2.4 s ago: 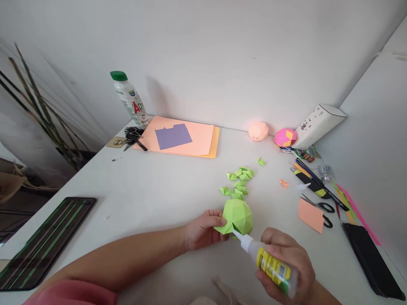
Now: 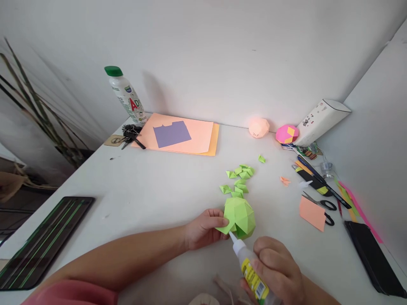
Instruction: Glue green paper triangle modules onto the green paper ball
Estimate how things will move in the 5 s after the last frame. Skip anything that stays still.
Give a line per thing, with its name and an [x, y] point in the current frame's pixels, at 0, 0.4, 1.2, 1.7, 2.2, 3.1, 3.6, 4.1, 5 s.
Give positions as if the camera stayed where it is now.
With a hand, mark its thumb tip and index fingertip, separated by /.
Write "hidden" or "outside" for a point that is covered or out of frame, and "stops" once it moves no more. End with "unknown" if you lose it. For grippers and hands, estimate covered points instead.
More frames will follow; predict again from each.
green faceted paper ball: [239, 216] [239, 215] [239, 215] [238, 215] [238, 216] [235, 220] [235, 219] [233, 217] [231, 210]
glue bottle with yellow label: [253, 275] [258, 270] [262, 270] [273, 267] [268, 263] [278, 195] [272, 195] stops
green paper triangle module: [262, 158] [262, 158] [262, 158] [262, 158] [262, 158] [262, 158] [262, 158] [259, 173] [249, 222]
left hand: [230, 222]/[226, 224] [230, 222]/[225, 224] [230, 222]/[225, 224] [229, 221]/[226, 225] [229, 221]/[226, 225] [225, 226]/[225, 232] [227, 224]/[228, 227] [227, 224]/[231, 226] [227, 216]/[233, 220]
right hand: [254, 273]/[253, 266] [254, 273]/[254, 266] [257, 267]/[257, 260] [268, 271]/[272, 256] [263, 269]/[265, 250] [271, 195]/[282, 201] [274, 175]/[273, 175] unknown

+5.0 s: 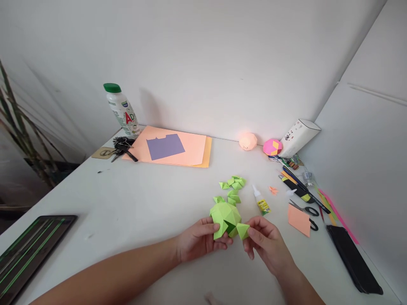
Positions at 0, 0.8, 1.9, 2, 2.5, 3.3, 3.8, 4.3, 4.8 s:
green faceted paper ball: [225, 219] [222, 211] stops
glue bottle with yellow label: [261, 202] [261, 202] [266, 238] [261, 238] [258, 237] [257, 238] [257, 237] [261, 227] [257, 220]
green paper triangle module: [242, 230] [230, 229] [230, 236] stops
left hand: [221, 226]/[227, 229] [219, 219]/[226, 216] [222, 221]/[228, 220] stops
right hand: [248, 227]/[248, 231] [235, 239]/[234, 247] [272, 243]/[272, 229] [265, 245]/[267, 230] [260, 244]/[264, 231] [258, 249]/[264, 236] [259, 248]/[265, 235] [266, 226]/[265, 222] [260, 217]/[259, 218]

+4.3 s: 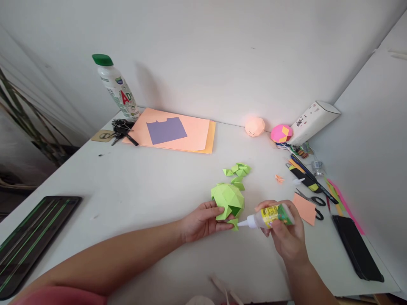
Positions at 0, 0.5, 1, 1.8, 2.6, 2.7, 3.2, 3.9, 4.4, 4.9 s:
glue bottle with yellow label: [268, 217] [263, 210] [264, 212] [264, 211] [267, 226] [266, 230] [265, 237] [268, 239] [272, 195] [274, 194]
right hand: [273, 217]/[272, 212] [267, 206]/[266, 207] [268, 211]/[265, 208] [266, 207]/[264, 206] [268, 233]/[267, 215] [267, 241]/[267, 219] [260, 249]/[265, 226] [265, 248]/[266, 226] [268, 199]/[278, 200] [259, 207]/[260, 212]

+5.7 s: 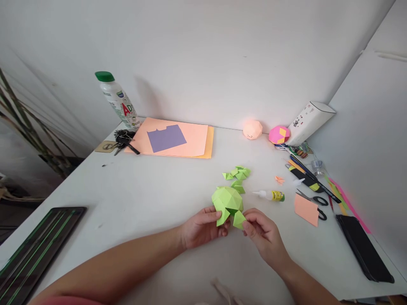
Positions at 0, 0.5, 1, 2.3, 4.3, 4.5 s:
green faceted paper ball: [228, 203] [229, 203] [229, 204] [228, 207] [225, 219] [229, 219]
green paper triangle module: [239, 220] [237, 223] [238, 223] [233, 226] hidden [249, 231]
left hand: [223, 213]/[228, 215] [225, 214]/[229, 218] [226, 216]/[228, 219] [229, 223]/[233, 222] [226, 238]/[225, 208] [227, 241]/[226, 205]

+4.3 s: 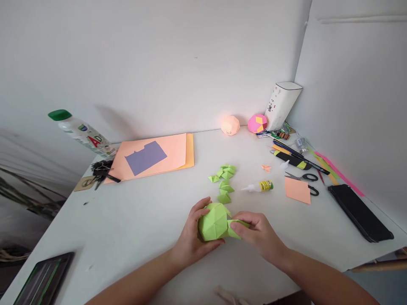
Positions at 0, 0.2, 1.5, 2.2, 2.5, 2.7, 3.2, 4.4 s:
green faceted paper ball: [214, 222] [215, 222] [218, 223] [221, 222] [222, 224] [224, 225] stops
left hand: [220, 241]/[210, 212] [220, 243]/[211, 209] [219, 243]/[217, 213] [218, 242]/[217, 212] [220, 248]/[220, 215] [222, 250]/[224, 217] [224, 252]/[227, 220] [225, 258]/[217, 210]

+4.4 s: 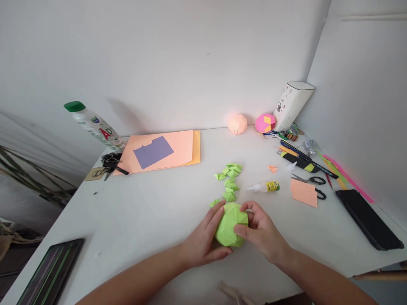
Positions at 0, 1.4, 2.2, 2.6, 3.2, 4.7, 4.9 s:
green faceted paper ball: [231, 225] [243, 233] [240, 240] [226, 237] [226, 252] stops
glue bottle with yellow label: [268, 186] [268, 186] [268, 186] [268, 186] [279, 184] [245, 213] [244, 213]
left hand: [229, 255]/[224, 208] [224, 266]/[227, 218] [230, 258]/[230, 241] [220, 233]/[216, 237] [224, 242]/[221, 240] [225, 242]/[227, 238] [224, 241]/[226, 238]
right hand: [236, 225]/[243, 213] [247, 246]/[234, 210] [242, 234]/[239, 223] [259, 195]/[254, 188] [268, 189]/[271, 176] [243, 224]/[240, 209] [243, 224]/[239, 209]

